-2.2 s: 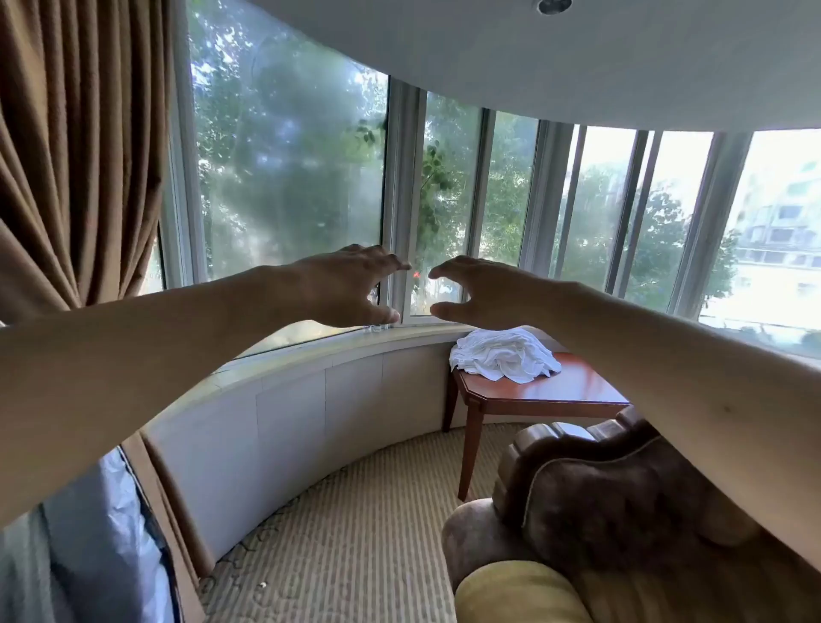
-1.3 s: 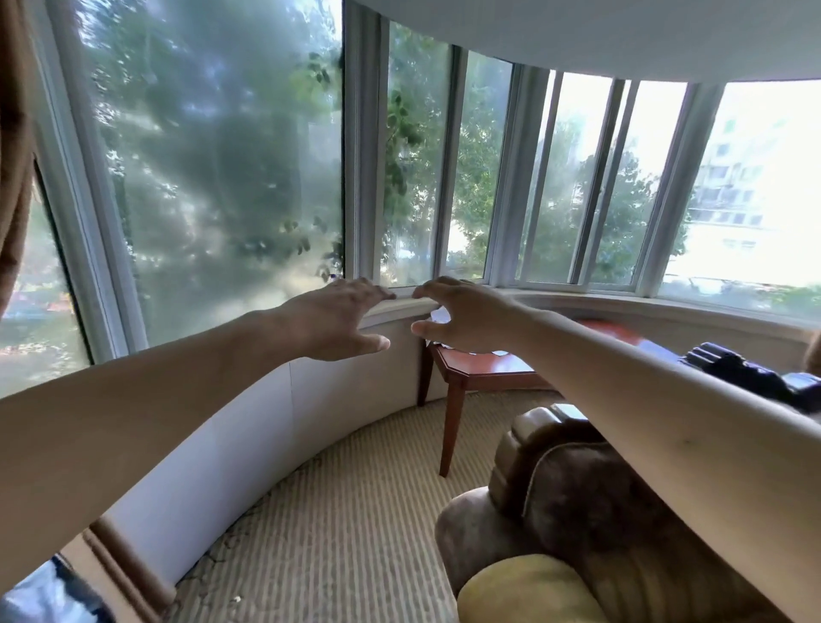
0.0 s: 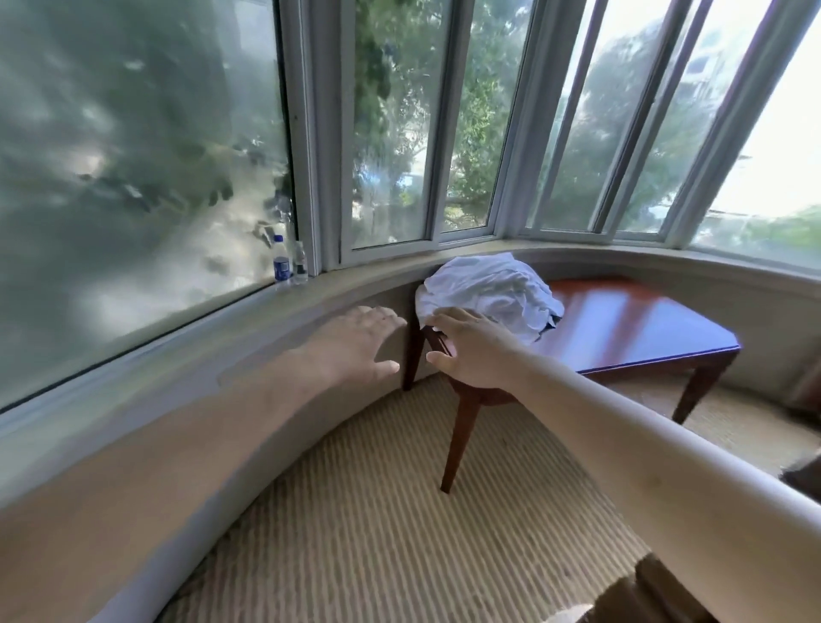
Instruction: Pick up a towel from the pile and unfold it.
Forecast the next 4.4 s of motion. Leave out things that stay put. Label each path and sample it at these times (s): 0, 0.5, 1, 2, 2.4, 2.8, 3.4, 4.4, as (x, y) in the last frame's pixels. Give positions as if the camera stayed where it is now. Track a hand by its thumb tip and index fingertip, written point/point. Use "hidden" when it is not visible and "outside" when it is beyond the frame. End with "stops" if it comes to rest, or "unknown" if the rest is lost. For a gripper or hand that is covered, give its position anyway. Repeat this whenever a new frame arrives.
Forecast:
left hand: (401, 361)/(404, 313) (446, 332)/(450, 305) (503, 299)/(504, 281) (512, 276)/(509, 267) (511, 276)/(504, 268) (513, 273)/(502, 258) (505, 289)/(492, 266) (507, 271)/(508, 261)
right hand: (427, 351)/(425, 314) (474, 330)/(473, 308) (524, 305)/(523, 289) (523, 280)/(521, 273) (519, 274)/(514, 267) (519, 270)/(508, 258) (514, 286)/(496, 268) (527, 266)/(517, 262)

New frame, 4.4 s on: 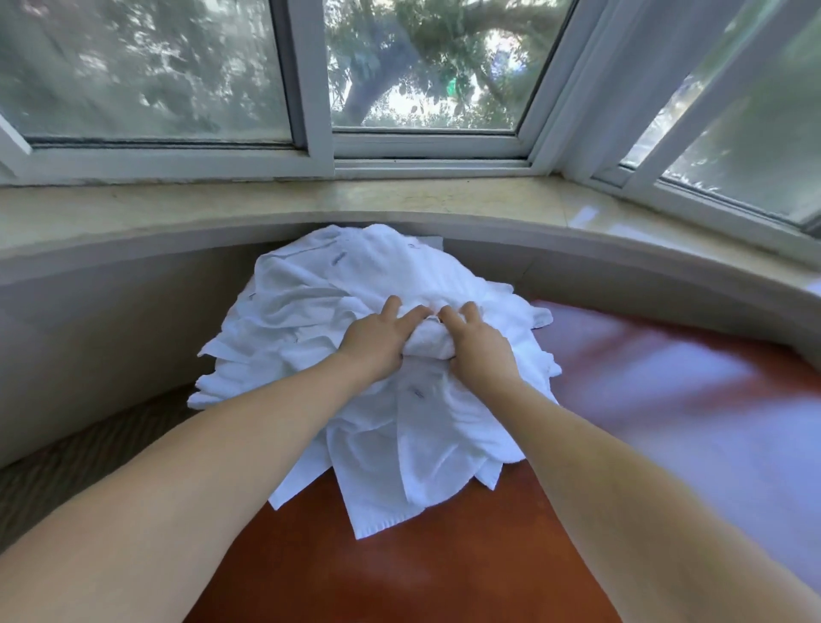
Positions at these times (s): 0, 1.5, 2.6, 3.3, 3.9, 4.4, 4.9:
bunch of white towels: (427, 353) (778, 430) (708, 420) stops
left hand: (397, 343)/(424, 307) outside (712, 427)/(704, 353) (440, 375)/(423, 314) (388, 364)/(384, 287) (378, 343)/(383, 300) (390, 339)/(397, 307)
right hand: (460, 352)/(445, 323) outside (765, 423)/(771, 369) (481, 365)/(473, 316) (405, 363)/(407, 291) (415, 340)/(404, 305) (441, 339)/(423, 314)

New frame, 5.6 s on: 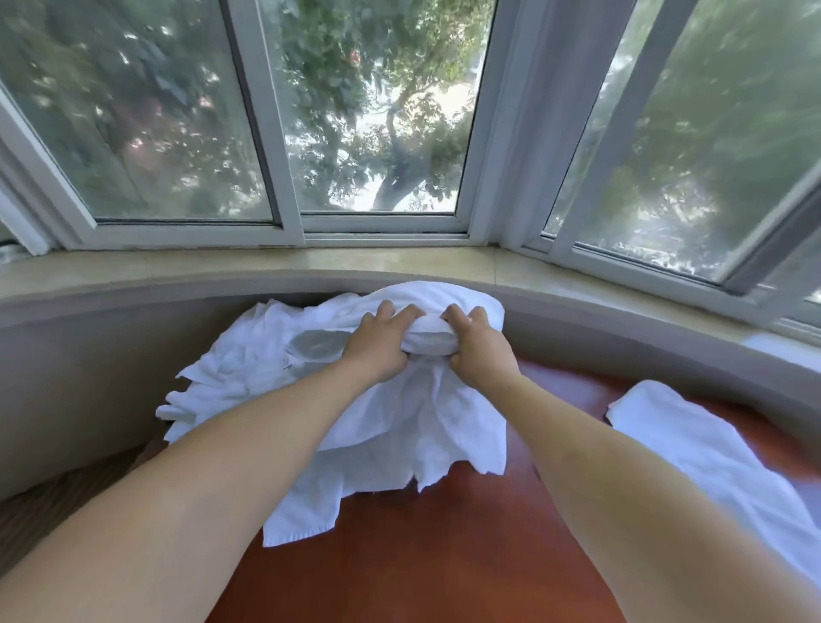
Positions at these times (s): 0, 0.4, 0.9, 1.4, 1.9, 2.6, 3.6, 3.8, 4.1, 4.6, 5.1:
bunch of white towels: (421, 379) (567, 396) (763, 495) (698, 518) (656, 491) stops
bunch of white towels: (250, 366) (250, 366) (250, 366) (250, 366) (250, 366) (250, 366) (250, 366) (250, 366) (250, 366) (304, 376) (311, 381)
left hand: (405, 346)/(420, 314) (581, 361)/(600, 325) outside (719, 502)/(735, 459) (700, 517)/(705, 460) (698, 523)/(695, 467) (396, 420)/(387, 366) (343, 412)/(334, 362) (295, 404)/(288, 356) (302, 403)/(296, 349) (289, 392)/(298, 365)
right hand: (464, 352)/(449, 325) (651, 376)/(639, 339) outside (785, 546)/(791, 495) (709, 517)/(754, 485) (721, 529)/(761, 490) (406, 424)/(419, 368) (355, 412)/(366, 359) (308, 393)/(319, 348) (313, 402)/(317, 350) (328, 381)/(325, 368)

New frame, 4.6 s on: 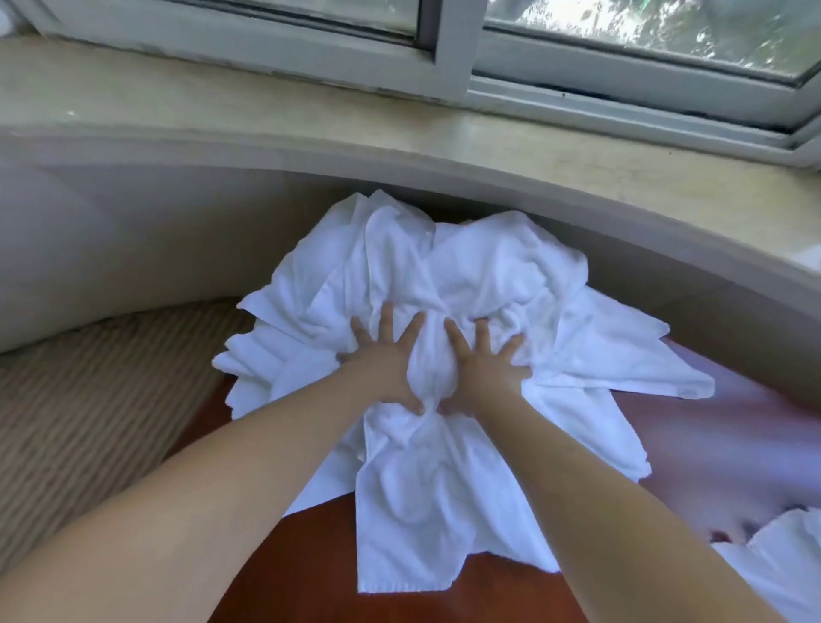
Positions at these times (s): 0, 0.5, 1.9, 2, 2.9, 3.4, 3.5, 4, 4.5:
bunch of white towels: (431, 372) (439, 368) outside outside outside stops
left hand: (422, 415)/(419, 314) (404, 392)/(420, 345) outside unknown
right hand: (436, 409)/(451, 321) (471, 396)/(466, 367) unknown

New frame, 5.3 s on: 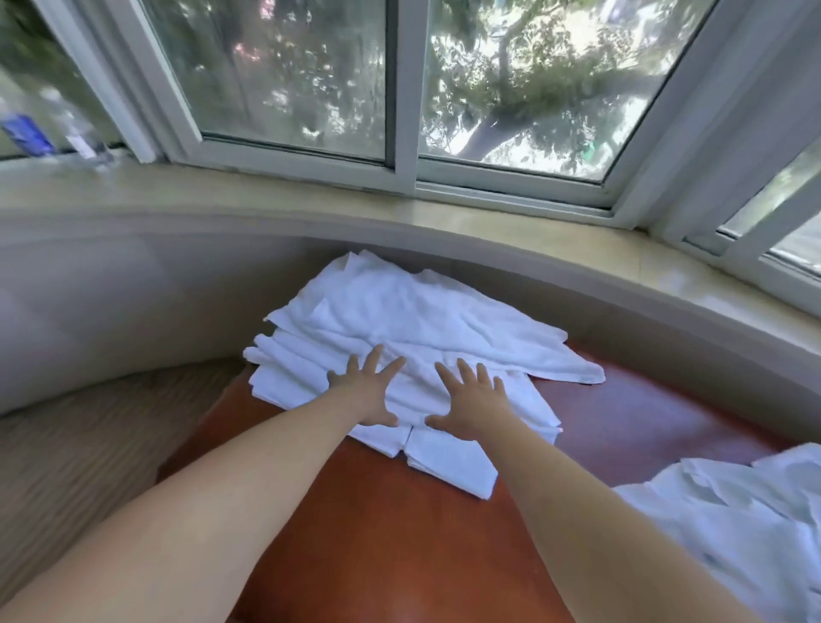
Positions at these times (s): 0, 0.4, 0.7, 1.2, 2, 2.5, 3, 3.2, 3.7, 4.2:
bunch of white towels: (417, 334) (417, 334) (417, 334) (408, 360) (477, 369) (656, 438) outside outside outside outside
left hand: (398, 424)/(401, 356) (364, 381)/(373, 327) (365, 378)/(383, 320) (363, 338)/(383, 320) (433, 328)/(459, 298) (708, 405)/(757, 375) outside outside outside outside
right hand: (426, 416)/(440, 358) (400, 377)/(412, 331) (401, 387)/(403, 325) (428, 344)/(415, 329) (531, 337)/(513, 312) outside outside outside outside outside

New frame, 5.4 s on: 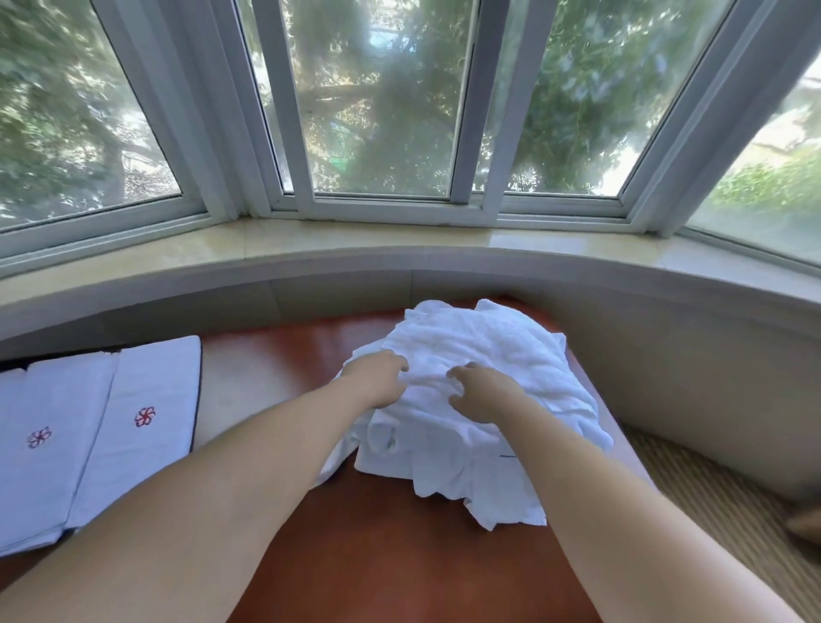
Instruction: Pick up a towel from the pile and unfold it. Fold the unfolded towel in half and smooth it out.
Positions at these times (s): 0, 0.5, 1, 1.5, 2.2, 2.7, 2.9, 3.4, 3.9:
white towel with red flower logo: (462, 366) (462, 376) (471, 369) (491, 336) (301, 429) (183, 491) (203, 468) (181, 507) (230, 543)
left hand: (402, 381)/(406, 363) (411, 374)/(414, 371) (412, 348)/(411, 355) (401, 290)/(396, 300) outside/(12, 471) outside outside outside (135, 588)/(153, 573)
right hand: (455, 394)/(449, 369) (524, 389)/(511, 376) (552, 383)/(540, 369) (620, 292)/(605, 280) (333, 371)/(323, 355) (223, 437)/(217, 437) (225, 407)/(230, 407) (182, 459)/(179, 459) (273, 467)/(274, 489)

